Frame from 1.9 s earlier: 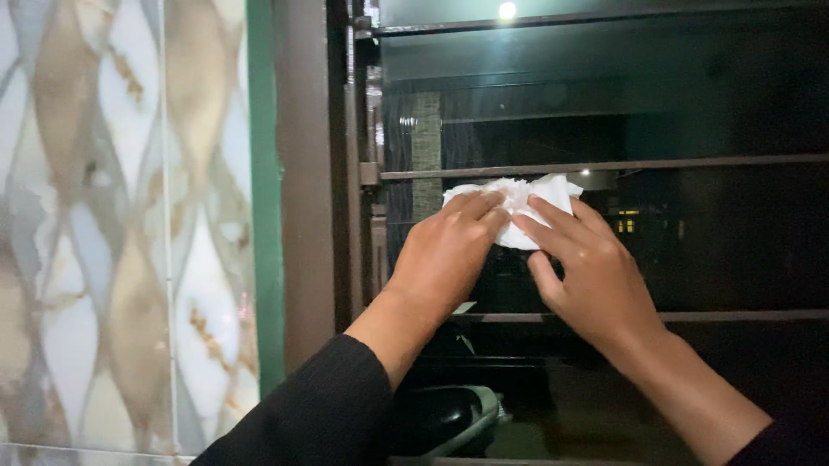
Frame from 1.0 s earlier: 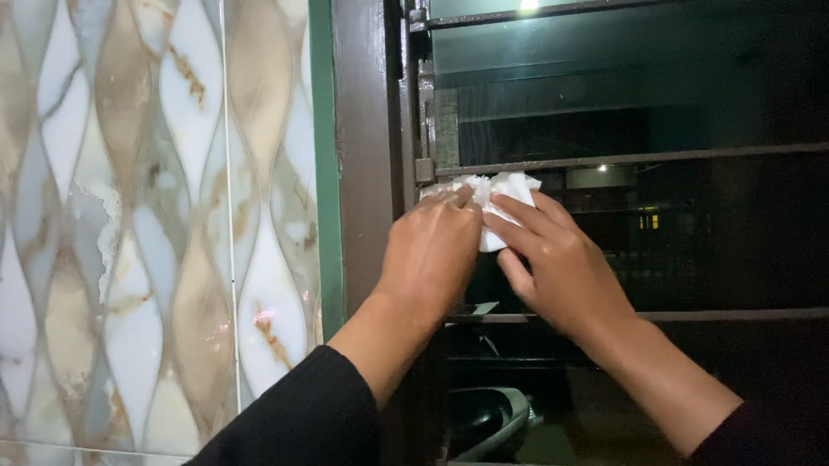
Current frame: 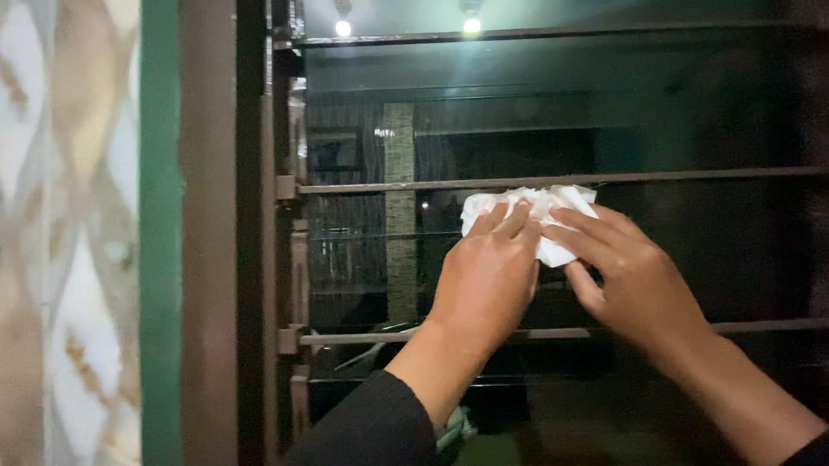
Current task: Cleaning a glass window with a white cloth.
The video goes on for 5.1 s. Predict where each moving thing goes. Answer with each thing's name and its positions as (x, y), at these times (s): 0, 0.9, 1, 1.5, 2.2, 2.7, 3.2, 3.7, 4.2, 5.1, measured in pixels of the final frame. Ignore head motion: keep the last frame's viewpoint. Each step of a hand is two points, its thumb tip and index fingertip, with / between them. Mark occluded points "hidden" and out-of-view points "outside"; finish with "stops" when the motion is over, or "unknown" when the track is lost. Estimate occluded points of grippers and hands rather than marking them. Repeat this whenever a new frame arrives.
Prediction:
white cloth: (534, 220) (571, 208) (574, 204) (589, 171) (580, 142) (582, 143) (554, 145) (508, 149) (431, 144) (482, 138)
left hand: (524, 255)/(530, 225) (559, 239)/(570, 223) (559, 231)/(571, 219) (563, 200)/(581, 189) (564, 169)/(579, 156) (572, 169)/(575, 158) (540, 171)/(550, 155) (488, 177)/(505, 151) (424, 180)/(427, 165) (479, 168)/(482, 147)
right hand: (570, 264)/(547, 223) (620, 246)/(588, 209) (619, 239)/(587, 205) (637, 213)/(620, 185) (610, 182)/(593, 138) (604, 182)/(601, 143) (576, 179)/(567, 140) (525, 182)/(519, 141) (457, 187)/(440, 144) (518, 176)/(496, 134)

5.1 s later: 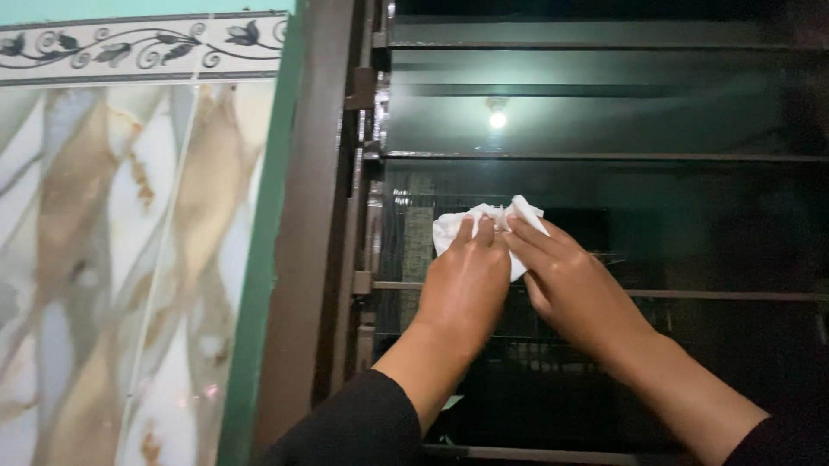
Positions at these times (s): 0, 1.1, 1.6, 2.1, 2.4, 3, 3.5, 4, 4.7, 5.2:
white cloth: (492, 233) (608, 231) (643, 186) (618, 165) (627, 162) (559, 154) (513, 143) (468, 140) (445, 133) (477, 131)
left hand: (489, 260)/(492, 240) (610, 258)/(613, 235) (615, 211)/(635, 192) (601, 187)/(606, 183) (605, 175)/(610, 167) (539, 177)/(548, 161) (495, 162)/(502, 149) (445, 162)/(456, 149) (426, 154)/(428, 153) (454, 156)/(459, 152)
right hand: (527, 270)/(505, 231) (651, 273)/(624, 226) (696, 235)/(676, 192) (655, 209)/(630, 169) (656, 188)/(627, 165) (583, 177)/(560, 153) (531, 169)/(517, 143) (485, 167)/(473, 143) (474, 161)/(428, 138) (512, 159)/(466, 141)

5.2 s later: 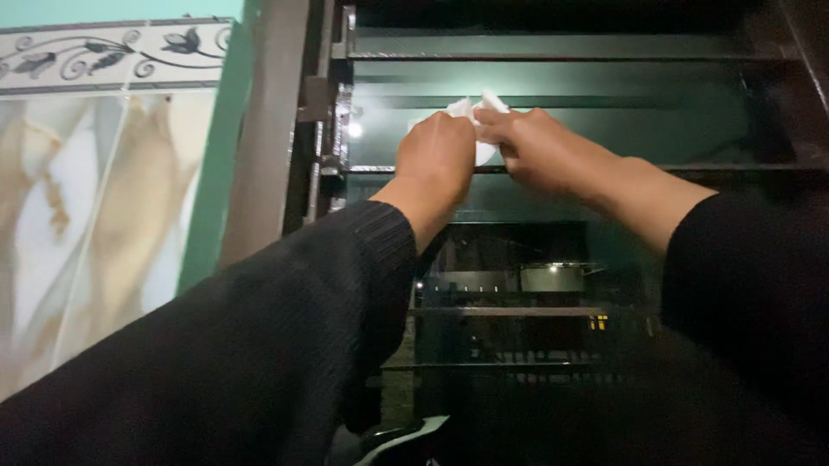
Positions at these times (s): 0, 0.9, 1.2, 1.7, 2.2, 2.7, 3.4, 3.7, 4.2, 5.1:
white cloth: (473, 127) (552, 143) (566, 144) (575, 112) (548, 91) (558, 79) (552, 75) (524, 58) (476, 30) (434, 34)
left hand: (451, 152)/(456, 149) (536, 163)/(537, 165) (555, 164)/(556, 167) (544, 126)/(545, 125) (530, 97)/(534, 100) (526, 92)/(525, 97) (522, 85)/(531, 85) (493, 77)/(492, 81) (456, 73)/(452, 77) (415, 79)/(420, 74)
right hand: (505, 149)/(463, 135) (593, 168)/(555, 142) (607, 180)/(564, 144) (602, 124)/(574, 115) (589, 120)/(562, 97) (604, 94)/(572, 86) (581, 80)/(532, 66) (546, 63)/(509, 48) (483, 56)/(470, 61) (441, 63)/(433, 67)

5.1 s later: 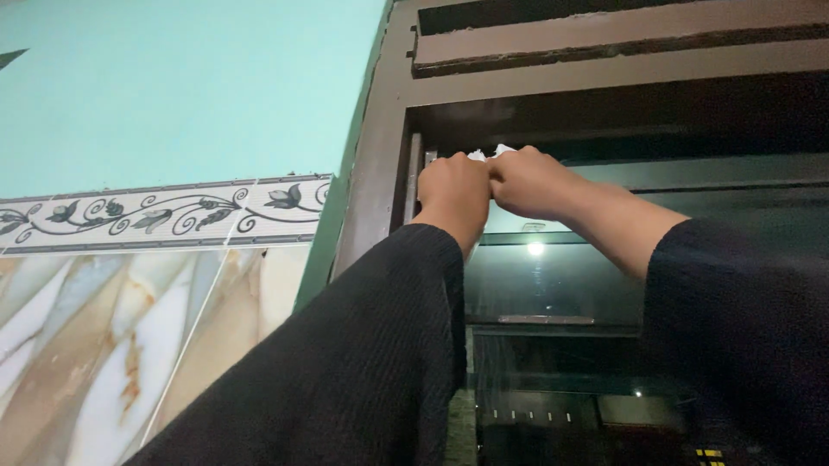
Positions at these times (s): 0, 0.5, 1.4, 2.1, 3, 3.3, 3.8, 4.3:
white cloth: (481, 160) (498, 166) (578, 169) (575, 181) (584, 96) (583, 113) (556, 160) (490, 167)
left hand: (466, 196)/(470, 192) (477, 198)/(480, 190) (543, 190)/(558, 183) (539, 194)/(555, 190) (563, 116)/(563, 118) (565, 139)/(567, 134) (521, 183)/(522, 185) (454, 193)/(456, 193)
right hand: (489, 183)/(481, 186) (531, 181)/(486, 177) (626, 189)/(574, 180) (621, 190)/(584, 189) (603, 106)/(585, 101) (621, 135)/(583, 111) (582, 170)/(554, 166) (525, 169)/(501, 169)

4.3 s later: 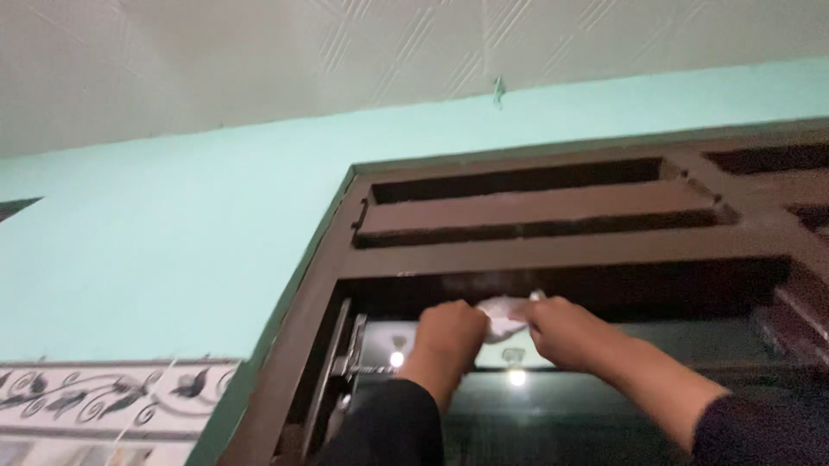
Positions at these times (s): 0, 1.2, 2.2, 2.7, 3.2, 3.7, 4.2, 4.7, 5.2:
white cloth: (500, 318) (468, 305) (542, 311) (536, 311) (550, 324) (567, 319) (533, 314) (512, 309) (476, 308)
left hand: (467, 342)/(469, 341) (443, 323)/(443, 324) (522, 332)/(527, 324) (523, 328)/(527, 325) (527, 335)/(536, 338) (554, 335)/(555, 338) (514, 329)/(516, 331) (488, 330)/(490, 328) (455, 332)/(458, 323)
right hand: (534, 324)/(511, 320) (509, 325)/(457, 311) (543, 313)/(542, 317) (562, 325)/(539, 321) (562, 338)/(559, 334) (581, 336)/(574, 333) (541, 333)/(524, 330) (517, 325)/(506, 327) (479, 322)/(491, 339)

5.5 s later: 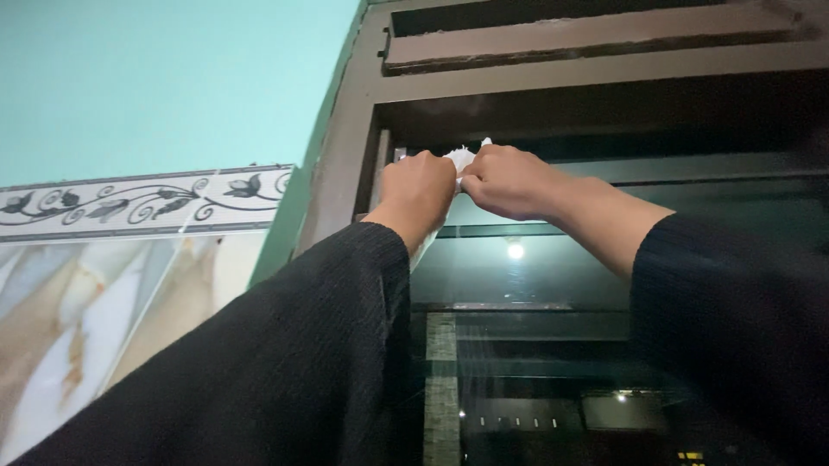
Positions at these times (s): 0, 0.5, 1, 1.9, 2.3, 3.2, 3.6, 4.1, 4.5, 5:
white cloth: (459, 166) (459, 164) (465, 165) (504, 166) (515, 171) (538, 141) (562, 228) (564, 232) (552, 226) (516, 225)
left hand: (435, 198)/(437, 189) (436, 193)/(437, 186) (436, 198)/(439, 189) (475, 182)/(483, 180) (488, 191)/(499, 181) (509, 159)/(527, 149) (534, 254)/(537, 253) (537, 249)/(538, 248) (527, 242)/(527, 241) (484, 237)/(484, 241)
right hand: (463, 178)/(479, 196) (460, 179)/(465, 189) (475, 177)/(471, 188) (518, 168)/(507, 176) (538, 169)/(525, 174) (592, 145)/(547, 131) (612, 249)/(563, 233) (587, 239)/(546, 230) (578, 230)/(540, 220) (535, 230)/(506, 226)

